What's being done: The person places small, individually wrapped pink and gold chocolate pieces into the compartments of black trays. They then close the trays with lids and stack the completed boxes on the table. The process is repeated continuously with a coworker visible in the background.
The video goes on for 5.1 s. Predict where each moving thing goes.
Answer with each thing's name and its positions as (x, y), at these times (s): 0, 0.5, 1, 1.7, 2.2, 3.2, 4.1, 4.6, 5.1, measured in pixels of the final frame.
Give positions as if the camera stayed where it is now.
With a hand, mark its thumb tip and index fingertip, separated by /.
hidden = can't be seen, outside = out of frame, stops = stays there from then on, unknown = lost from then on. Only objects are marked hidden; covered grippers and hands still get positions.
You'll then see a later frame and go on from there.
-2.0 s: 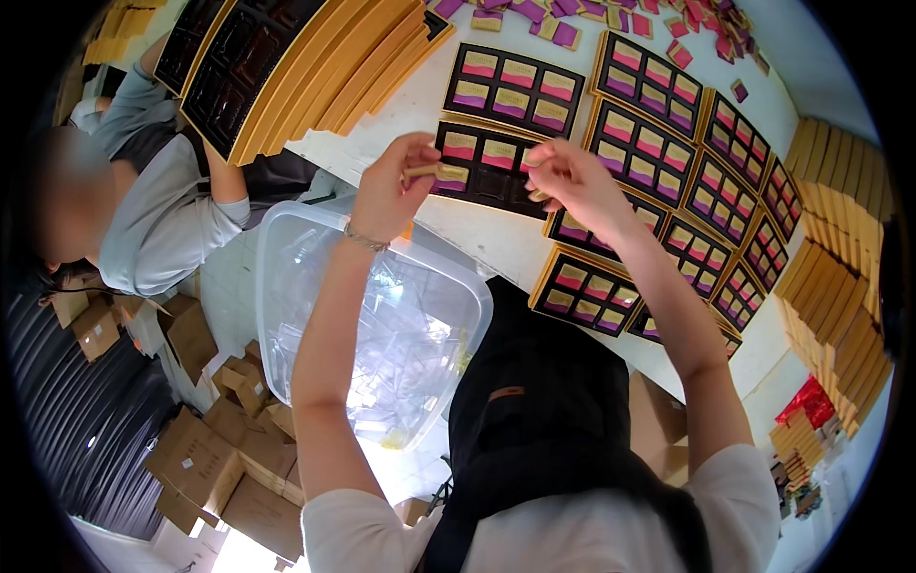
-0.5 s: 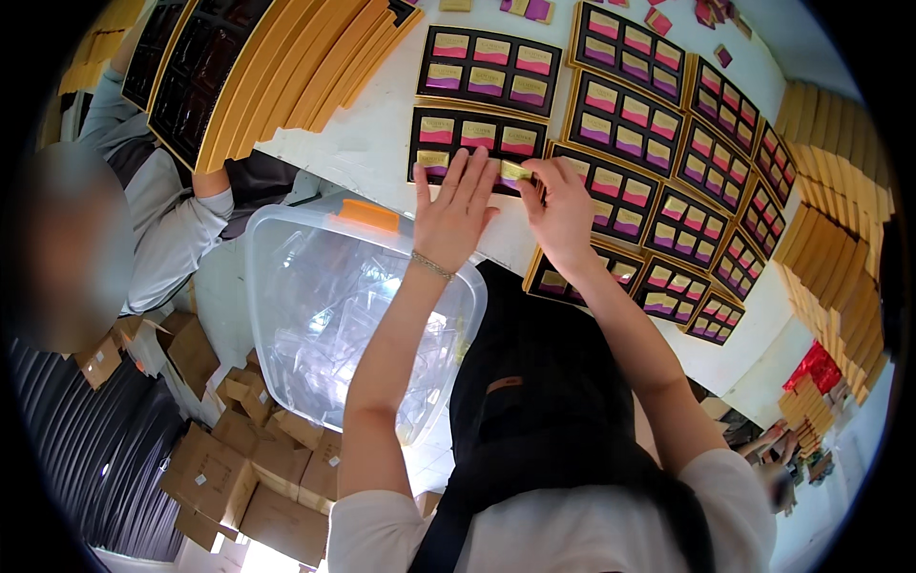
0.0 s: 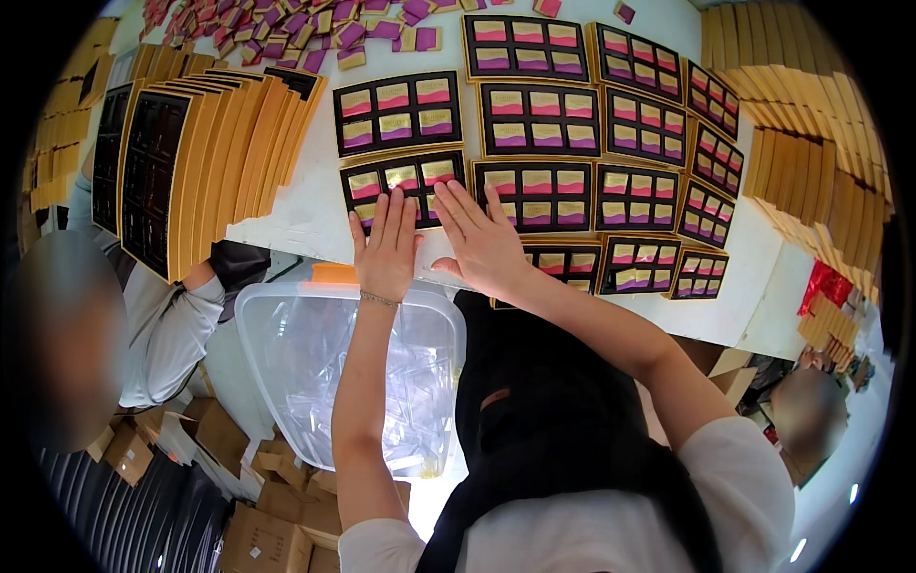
bunch of clear plastic lids: hidden hidden hidden (371, 362) (370, 365) (376, 388) (363, 385) (428, 352) outside
left hand: (418, 234)/(409, 198) (417, 226)/(392, 196) (421, 222)/(392, 195) (402, 382)/(364, 404) (395, 361)/(370, 375) (396, 369)/(361, 374) (410, 370)/(351, 383) (539, 314)/(487, 308) unknown
right hand: (439, 268)/(441, 204) (437, 270)/(430, 206) (430, 247)/(406, 189) (363, 303)/(392, 294) (355, 321)/(379, 347) (335, 335)/(361, 357) (329, 314)/(348, 342) (494, 186)/(423, 271) outside

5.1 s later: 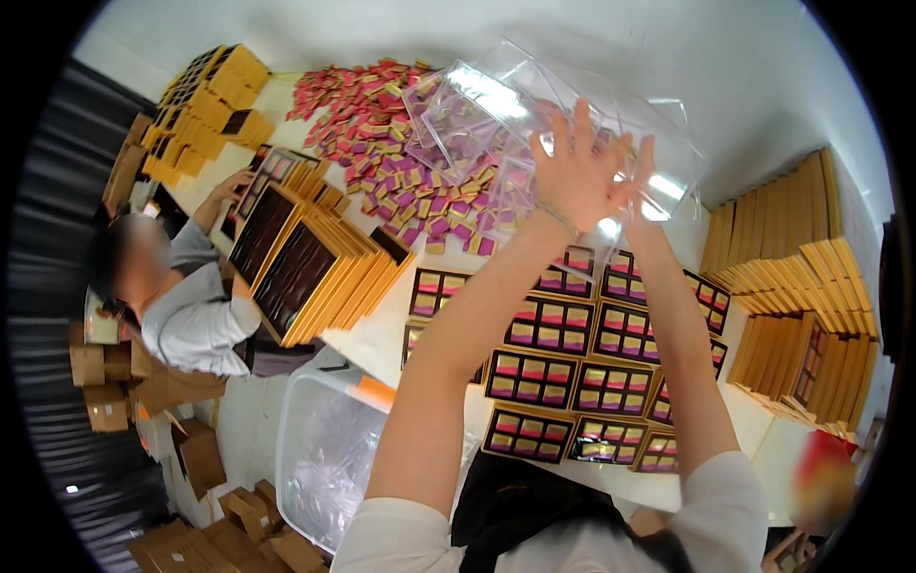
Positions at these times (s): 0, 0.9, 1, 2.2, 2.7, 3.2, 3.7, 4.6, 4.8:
bunch of clear plastic lids: (551, 136) (526, 143) (530, 147) (497, 181) stops
black and gold chocolate tray: (565, 269) (565, 269) (565, 269) (551, 269) (549, 250) (539, 247) (538, 249) (511, 255) (511, 255)
clear plastic lid: hidden (654, 195) (658, 202) (599, 239) (593, 231) (539, 245) (538, 249) (501, 255) (501, 255)
left hand: (626, 184)/(626, 135) (542, 145)/(543, 131) (544, 149)/(545, 132) (509, 250)/(509, 245) (508, 231)/(507, 226) (506, 228)/(505, 225) (512, 231)/(507, 230) (467, 196)/(456, 193) (470, 201)/(465, 188)
right hand: (646, 138)/(596, 130) (669, 182)/(639, 166) (677, 193)/(650, 171) (574, 265)/(604, 217) (570, 258)/(601, 203) (559, 289)/(541, 231) (548, 290)/(537, 234) (522, 205)/(518, 170) (526, 202)/(523, 168)

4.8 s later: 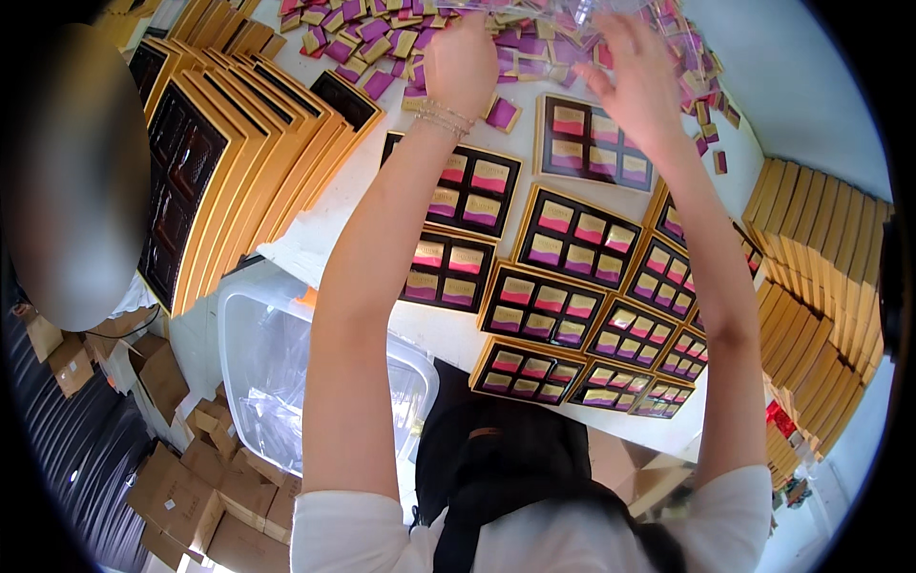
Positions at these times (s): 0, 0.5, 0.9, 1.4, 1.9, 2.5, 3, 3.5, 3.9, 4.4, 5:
purple and gold wrapped chocolate: (421, 285) (421, 285) (421, 285) (421, 285) (421, 285) (421, 285) (421, 285) (403, 305) (403, 301) (593, 150) (734, 329)
purple and gold wrapped chocolate: (458, 292) (458, 292) (458, 292) (458, 292) (458, 292) (458, 292) (458, 292) (528, 243) (581, 205) (637, 165) (768, 371)
black and gold chocolate tray: (597, 142) (597, 142) (597, 142) (597, 142) (597, 142) (597, 142) (597, 142) (597, 142) (597, 142) (606, 178) (846, 328)
black and gold chocolate tray: (461, 186) (461, 186) (461, 186) (431, 180) (441, 173) (607, 133) (623, 139) (623, 139) (623, 139) (599, 158) (801, 296)
black and gold chocolate tray: (441, 271) (441, 271) (441, 271) (441, 271) (441, 271) (441, 271) (441, 271) (399, 284) (401, 280) (593, 130) (737, 296)
clear plastic lid: (532, 36) (456, 165) (433, 179) (431, 181) (441, 173) (607, 133) (623, 139) (623, 139) (623, 139) hidden hidden
clear plastic lid: hidden hidden hidden hidden hidden (493, 14) (412, 321) (394, 295) (398, 286) (606, 135) (783, 332)
left hand: (483, 42)/(478, 23) (406, 156)/(365, 127) (363, 260)/(354, 238) (329, 279)/(322, 258) (383, 162)/(372, 153) (498, 53)/(478, 51) (350, 281)/(343, 278) (324, 288)/(335, 277) (344, 288)/(332, 273) (563, 116)/(523, 97) (781, 301)/(785, 244)
right hand: (583, 62)/(597, 15) (544, 277)/(517, 118) (466, 234)/(470, 131) (467, 233)/(444, 150) (447, 220)/(433, 143) (625, 179)/(626, 103) (486, 398)/(438, 281) (433, 337)/(397, 280) (428, 322)/(388, 272) (665, 141)/(685, 115) (793, 368)/(809, 316)

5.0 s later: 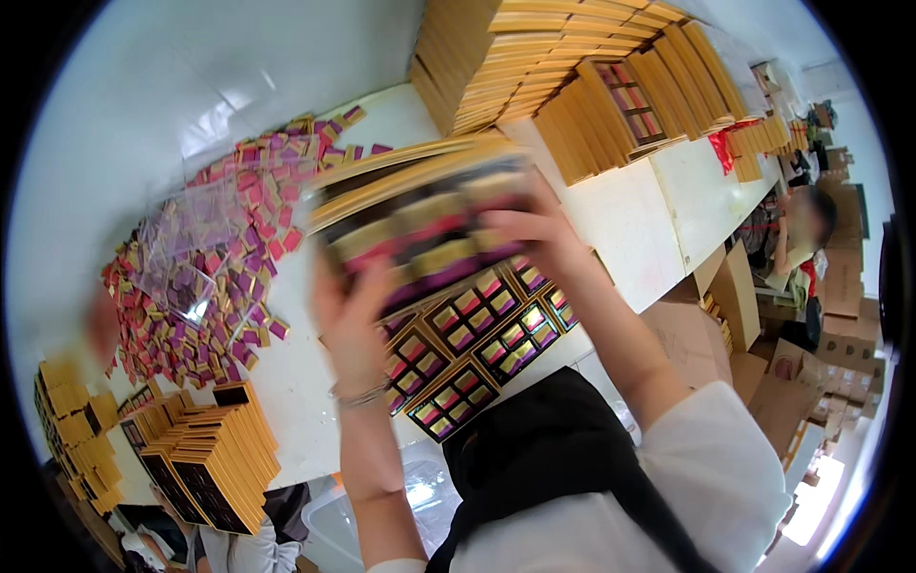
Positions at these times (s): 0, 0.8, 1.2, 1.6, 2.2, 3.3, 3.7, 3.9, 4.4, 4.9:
black and gold chocolate tray: (408, 169) (625, 82) (638, 78) hidden hidden hidden hidden hidden hidden hidden
black and gold chocolate tray: (414, 191) (630, 76) (648, 73) hidden hidden hidden hidden hidden hidden hidden
black and gold chocolate tray: (429, 236) (638, 70) (660, 67) hidden hidden hidden hidden hidden hidden hidden
black and gold chocolate tray: (359, 327) (359, 327) (359, 327) (359, 327) (359, 327) (321, 334) (317, 340) (315, 330) (681, 54) (670, 54)
clear plastic lid: (429, 236) (646, 71) (663, 68) hidden hidden hidden hidden hidden hidden hidden
clear plastic lid: hidden hidden hidden (264, 212) (297, 310) (313, 342) (311, 346) (310, 334) (682, 54) (670, 54)
clear plastic lid: hidden hidden hidden hidden hidden hidden hidden hidden (200, 308) (296, 379)
left hand: (367, 259)/(343, 220) (610, 60)/(561, 75) (612, 73)/(573, 77) (270, 219)/(262, 242) (294, 277)/(289, 264) (292, 356)/(294, 348) (297, 356)/(287, 349) (293, 343)/(269, 346) (190, 338)/(195, 341) (267, 378)/(262, 366)
right hand: (482, 226)/(469, 158) (699, 142)/(648, 151) (682, 124)/(629, 119) (511, 174)/(507, 166) (388, 336)/(314, 271) (371, 324)/(310, 302) (363, 332)/(306, 303) (363, 322)/(308, 294) (665, 98)/(717, 71) (468, 268)/(444, 165)

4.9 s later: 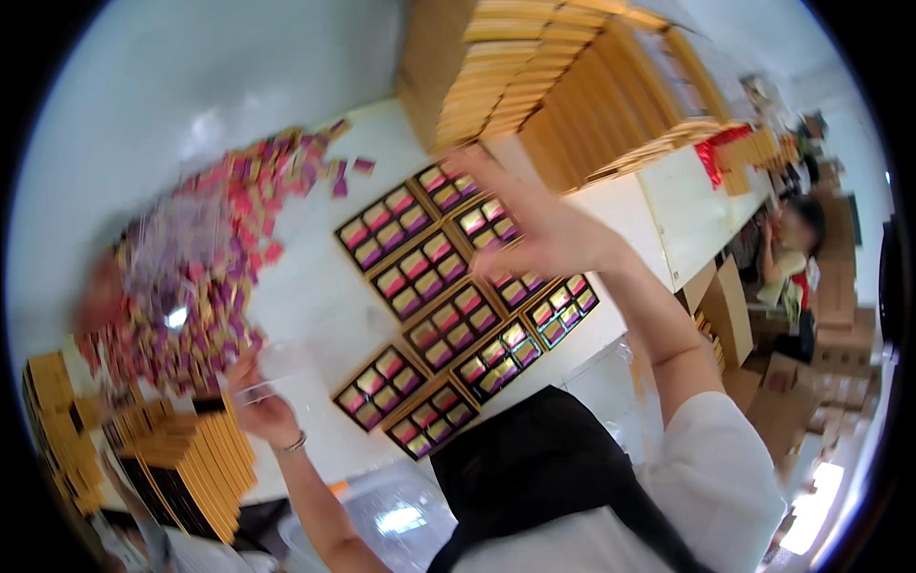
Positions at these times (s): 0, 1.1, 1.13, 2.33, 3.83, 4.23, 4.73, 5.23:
black and gold chocolate tray: (381, 387) (365, 384) (365, 383) (723, 94) hidden hidden hidden hidden
black and gold chocolate tray: (431, 418) (431, 418) (431, 418) (443, 412) (322, 338) (345, 331) (353, 330) (343, 337)
clear plastic lid: (279, 375) (365, 384) (365, 383) (724, 94) hidden hidden hidden hidden
clear plastic lid: hidden hidden hidden hidden (336, 357) (347, 333) (353, 330) (344, 337)
left hand: (250, 370)/(246, 357) (335, 408)/(329, 399) (335, 408)/(329, 399) (431, 451)/(399, 403) (326, 388)/(312, 371) (308, 364)/(299, 358) (320, 360)/(313, 353) (317, 370)/(300, 365)
right hand: (466, 270)/(451, 170) (406, 403)/(357, 365) (405, 402)/(354, 364) (696, 107)/(730, 90) (401, 358)/(318, 314) (394, 342)/(330, 307) (393, 340)/(329, 312) (378, 356)/(316, 320)

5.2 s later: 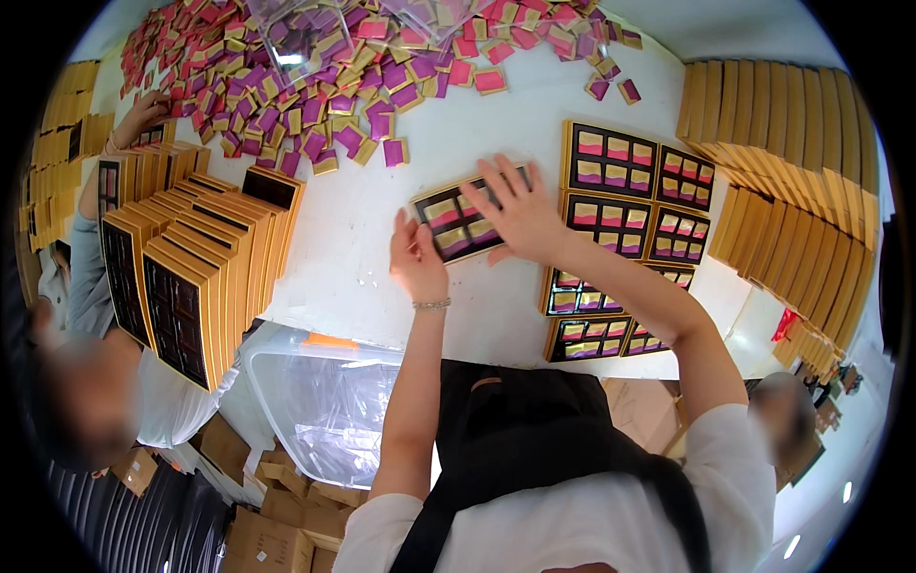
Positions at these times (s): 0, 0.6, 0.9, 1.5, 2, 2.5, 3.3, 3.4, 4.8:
black and gold chocolate tray: (469, 215) (394, 243) stops
black and gold chocolate tray: (611, 159) (611, 159) (611, 159) (608, 160) (535, 127) (531, 121) (533, 126) (533, 127) (388, 234)
clear plastic lid: (469, 215) (386, 243) (386, 243) (386, 243) (386, 243) (386, 243) (386, 243) (386, 243) hidden
clear plastic lid: hidden (527, 75) (621, 171) (614, 158) (535, 127) (531, 121) (534, 125) (533, 127) (388, 234)
left hand: (418, 230)/(400, 212) (535, 119)/(503, 83) (586, 159)/(578, 142) (552, 153)/(539, 138) (471, 125)/(473, 116) (489, 111)/(479, 96) (497, 103)/(480, 95) (498, 106)/(480, 98) (325, 246)/(320, 237)
right hand: (493, 257)/(464, 185) (561, 110)/(542, 49) (636, 201)/(626, 135) (625, 216)/(654, 138) (562, 177)/(550, 101) (564, 162)/(544, 92) (564, 166)/(550, 91) (564, 170)/(551, 95) (456, 160)/(425, 66)

